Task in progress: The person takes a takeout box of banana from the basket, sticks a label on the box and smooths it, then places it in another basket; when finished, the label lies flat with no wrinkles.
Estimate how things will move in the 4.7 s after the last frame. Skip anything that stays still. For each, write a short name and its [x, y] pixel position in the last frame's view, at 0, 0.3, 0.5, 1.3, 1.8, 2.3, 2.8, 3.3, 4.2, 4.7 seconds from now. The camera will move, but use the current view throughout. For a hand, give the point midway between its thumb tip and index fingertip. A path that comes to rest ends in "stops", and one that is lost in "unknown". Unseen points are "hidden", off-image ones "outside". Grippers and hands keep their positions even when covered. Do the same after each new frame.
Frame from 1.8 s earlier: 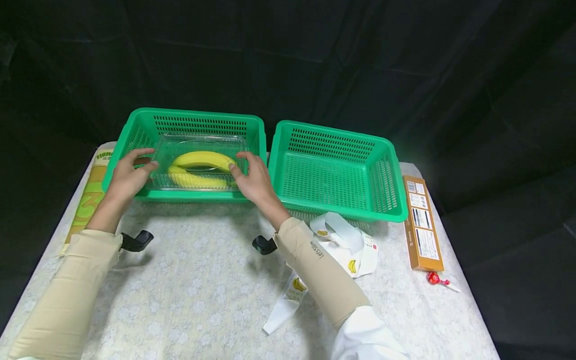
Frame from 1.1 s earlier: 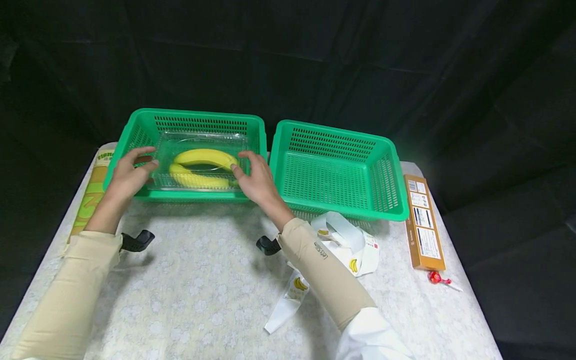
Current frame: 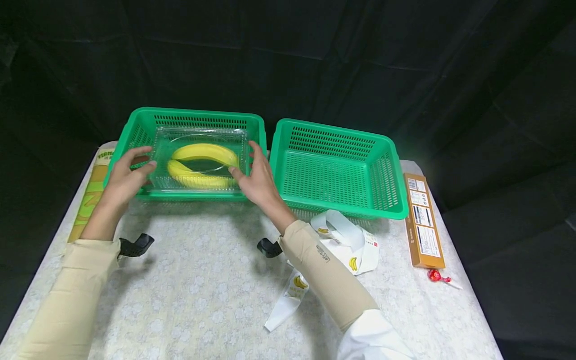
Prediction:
clear plastic takeout box of bananas: [202, 161] [202, 158] [201, 159] [202, 155] [200, 159] [206, 173] [211, 187] [217, 198] [226, 221] [228, 240]
left hand: [170, 155] [168, 153] [167, 153] [166, 151] [163, 151] [169, 163] [173, 173] [178, 183] [185, 211] [196, 229]
right hand: [254, 154] [254, 155] [254, 156] [256, 157] [255, 161] [262, 169] [271, 181] [277, 193] [287, 214] [284, 228]

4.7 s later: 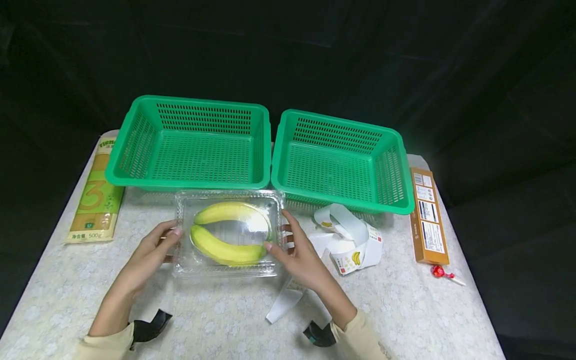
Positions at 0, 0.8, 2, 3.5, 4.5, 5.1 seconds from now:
left hand: [197, 221] [206, 222] [207, 211] [273, 251] [295, 313] [297, 311]
right hand: [286, 222] [289, 227] [289, 217] [301, 251] [301, 286] [302, 287]

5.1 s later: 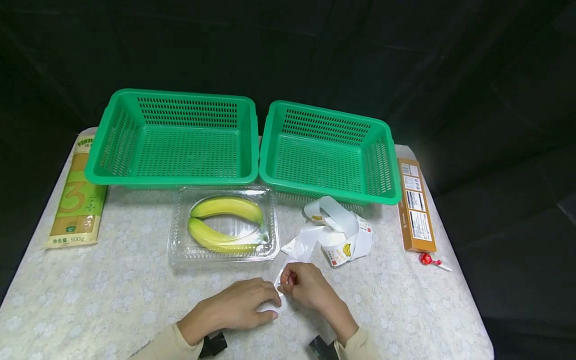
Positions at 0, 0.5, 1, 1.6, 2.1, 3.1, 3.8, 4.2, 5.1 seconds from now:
white banana label sticker: [284, 281] [283, 276] [290, 266] [295, 261] [293, 265] [259, 257] [238, 225] [228, 217] [225, 211]
left hand: [290, 305] [289, 305] [289, 304] [289, 303] [294, 296] [265, 249] [249, 220] [241, 206] [236, 203]
right hand: [294, 281] [296, 275] [302, 265] [305, 257] [305, 255] [271, 244] [255, 214] [245, 208] [235, 218]

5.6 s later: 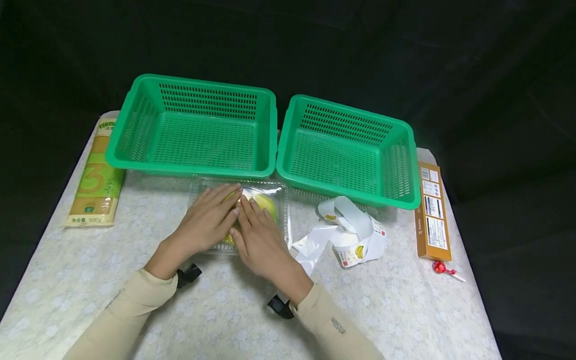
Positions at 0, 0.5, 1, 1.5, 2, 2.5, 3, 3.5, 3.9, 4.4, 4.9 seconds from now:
clear plastic takeout box of bananas: [239, 217] [239, 217] [239, 217] [239, 217] [239, 217] [239, 217] [242, 219] [245, 222] [253, 228] [258, 225] [269, 210]
white banana label sticker: [243, 205] [246, 205] [246, 205] [246, 205] [246, 205] [246, 205] [249, 206] [250, 208] [257, 216] [265, 218] [278, 202]
left hand: [252, 199] [255, 201] [255, 201] [254, 201] [262, 204] [204, 193] [210, 200] [217, 206] [218, 218] [217, 219] [222, 209]
right hand: [248, 215] [255, 232] [259, 202] [257, 221] [270, 233] [309, 210] [300, 214] unknown

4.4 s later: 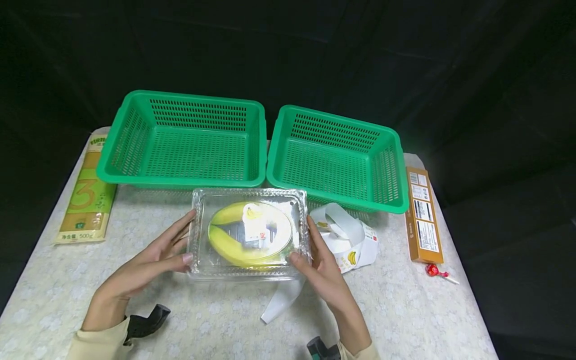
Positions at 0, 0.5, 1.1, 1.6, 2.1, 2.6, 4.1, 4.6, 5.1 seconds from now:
clear plastic takeout box of bananas: [249, 233] [259, 218] [265, 196] [276, 192] [278, 187] [283, 183] [298, 176] [302, 175] [308, 172]
white banana label sticker: [256, 226] [268, 210] [275, 186] [285, 180] [288, 173] [292, 171] [307, 162] [311, 161] [317, 158]
left hand: [208, 229] [213, 219] [231, 202] [243, 196] [248, 188] [254, 186] [269, 174] [274, 172] unknown
right hand: [311, 230] [322, 218] [328, 199] [331, 200] [329, 205] [334, 202] [347, 192] [351, 190] [357, 187]

